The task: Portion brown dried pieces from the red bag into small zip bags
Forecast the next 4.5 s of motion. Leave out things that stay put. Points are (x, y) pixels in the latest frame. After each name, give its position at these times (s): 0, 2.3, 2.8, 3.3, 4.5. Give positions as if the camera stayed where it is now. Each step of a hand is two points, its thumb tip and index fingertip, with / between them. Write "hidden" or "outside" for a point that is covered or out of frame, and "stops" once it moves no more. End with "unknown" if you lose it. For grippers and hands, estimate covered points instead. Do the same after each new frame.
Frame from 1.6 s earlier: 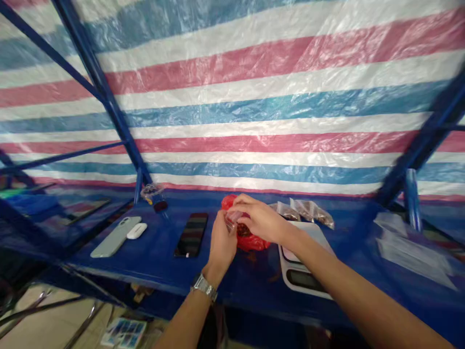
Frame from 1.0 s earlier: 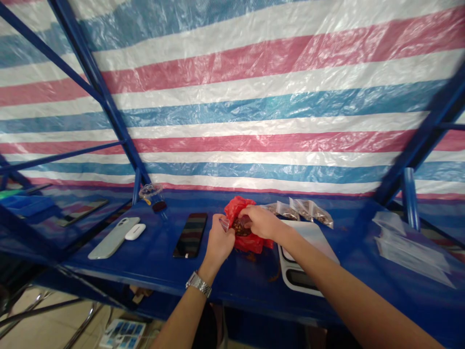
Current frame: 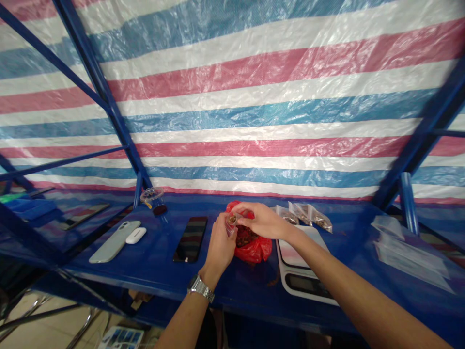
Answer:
red plastic bag: (251, 240) (251, 240) (251, 240) (251, 240) (288, 235)
small clear zip bag: (230, 227) (240, 208) (247, 211) (228, 212) (252, 217)
small clear scoop cup: (235, 219) (246, 229) stops
left hand: (235, 227)/(235, 220) (246, 203)/(240, 198) (255, 207)/(247, 201) (238, 204)/(227, 198) (261, 215)/(255, 206)

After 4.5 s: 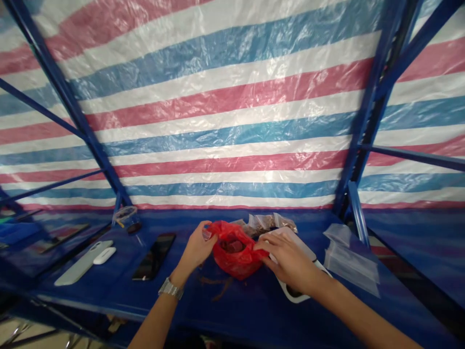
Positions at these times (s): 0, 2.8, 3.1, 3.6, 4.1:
red plastic bag: (235, 251) (211, 257) stops
small clear zip bag: (208, 234) (199, 244) (197, 245) (187, 244) (214, 243)
small clear scoop cup: (234, 245) (223, 252) (220, 249) (218, 239) (223, 231)
left hand: (216, 232)/(214, 222) (206, 242)/(208, 243) (205, 239)/(199, 234) (198, 238)/(187, 225) (220, 243)/(219, 242)
right hand: (263, 256)/(254, 250) (221, 258)/(216, 256) (215, 256)/(211, 254) (219, 242)/(217, 239) (222, 235)/(217, 229)

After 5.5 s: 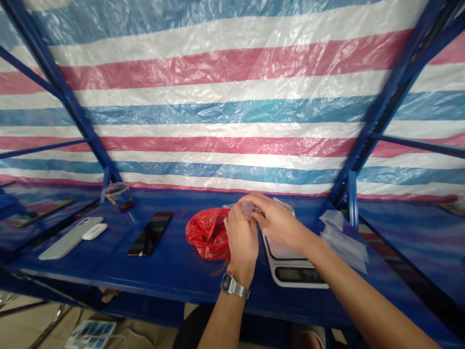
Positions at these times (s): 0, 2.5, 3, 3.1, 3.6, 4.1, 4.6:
small clear zip bag: (246, 215) (225, 199) (222, 206) (229, 211) (264, 210) (296, 218) (302, 220)
left hand: (248, 216)/(245, 206) (234, 197)/(231, 197) (233, 206)/(229, 202) (239, 212)/(235, 207) (279, 211)/(269, 205) (306, 225)/(298, 213) (300, 231)/(296, 218)

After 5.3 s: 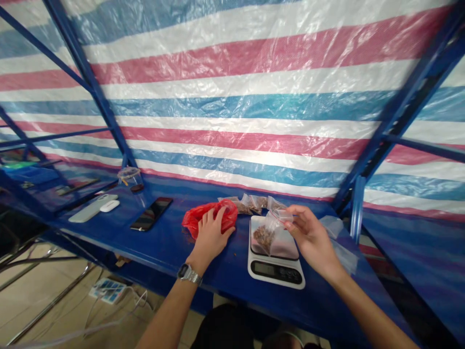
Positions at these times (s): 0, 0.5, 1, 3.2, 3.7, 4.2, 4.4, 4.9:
red plastic bag: (207, 218) (243, 217) (245, 221) (241, 222) stops
small clear zip bag: (269, 231) (295, 228) (286, 200) (249, 191) (268, 209) (286, 214) (283, 218) (243, 201)
small clear scoop cup: hidden hidden hidden (329, 204) (305, 211) (335, 218) (335, 218) (306, 216)
left hand: (231, 227)/(224, 207) (260, 222)/(259, 211) (233, 204)/(229, 198) (261, 191)/(259, 187) (281, 211)/(273, 199) (299, 214)/(293, 208) (289, 212)/(283, 206) (254, 196)/(248, 190)
right hand: (284, 220)/(286, 214) (317, 220)/(320, 214) (303, 192)/(311, 187) (333, 211)/(333, 200) (306, 217)/(304, 207) (301, 219)/(293, 208) (291, 235)/(283, 219) (305, 213)/(302, 204)

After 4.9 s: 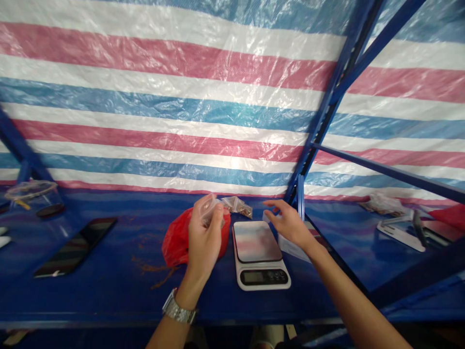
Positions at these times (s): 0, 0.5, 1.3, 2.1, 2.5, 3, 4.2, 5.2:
small clear zip bag: (209, 210) (178, 233) (180, 225) (214, 255) (204, 249) (192, 248) (189, 238) (171, 240)
small clear scoop cup: (267, 215) (259, 207) (207, 227) (216, 234) (217, 232) (212, 231) (194, 225) (208, 223)
left hand: (219, 203)/(214, 198) (185, 232)/(177, 226) (182, 227)/(184, 217) (208, 258)/(211, 246) (197, 255)/(207, 249) (196, 253)/(200, 247) (197, 238)/(198, 234) (186, 232)/(180, 228)
right hand: (266, 212)/(263, 205) (260, 210)/(259, 204) (209, 230)/(205, 226) (224, 236)/(214, 234) (225, 237)/(218, 236) (220, 235)/(211, 231) (200, 228)/(188, 231) (209, 228)/(203, 221)

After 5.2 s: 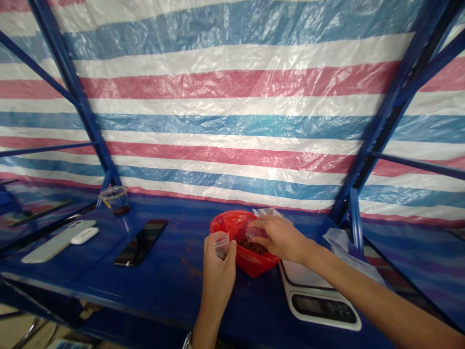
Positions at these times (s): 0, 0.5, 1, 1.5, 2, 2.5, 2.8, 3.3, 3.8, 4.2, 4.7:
small clear zip bag: (222, 246) (235, 228) (256, 233) (262, 221) (281, 221) (305, 259) (303, 259) (306, 259) stops
small clear scoop cup: (253, 233) hidden hidden hidden hidden hidden hidden hidden (251, 243) stops
black smartphone: (141, 242) (141, 242) (141, 242) (141, 242) (141, 242) (141, 242) (141, 242) (141, 242) (141, 242) (143, 238) (160, 239)
left hand: (233, 239)/(226, 234) (245, 214)/(237, 211) (253, 215)/(254, 214) (259, 207)/(259, 205) (270, 219)/(263, 202) (262, 223)/(263, 212) (257, 222)/(259, 213) (258, 223)/(260, 214) (169, 228)/(163, 218) (151, 237)/(137, 228) (171, 237)/(154, 228)
right hand: (253, 238)/(247, 230) (251, 232)/(242, 220) (258, 230)/(253, 228) (260, 217)/(252, 212) (281, 214)/(273, 212) (302, 249)/(294, 236) (302, 249)/(297, 242) (308, 251)/(303, 246) (298, 231)/(293, 232) (307, 236)/(302, 237) (318, 240)/(312, 241)

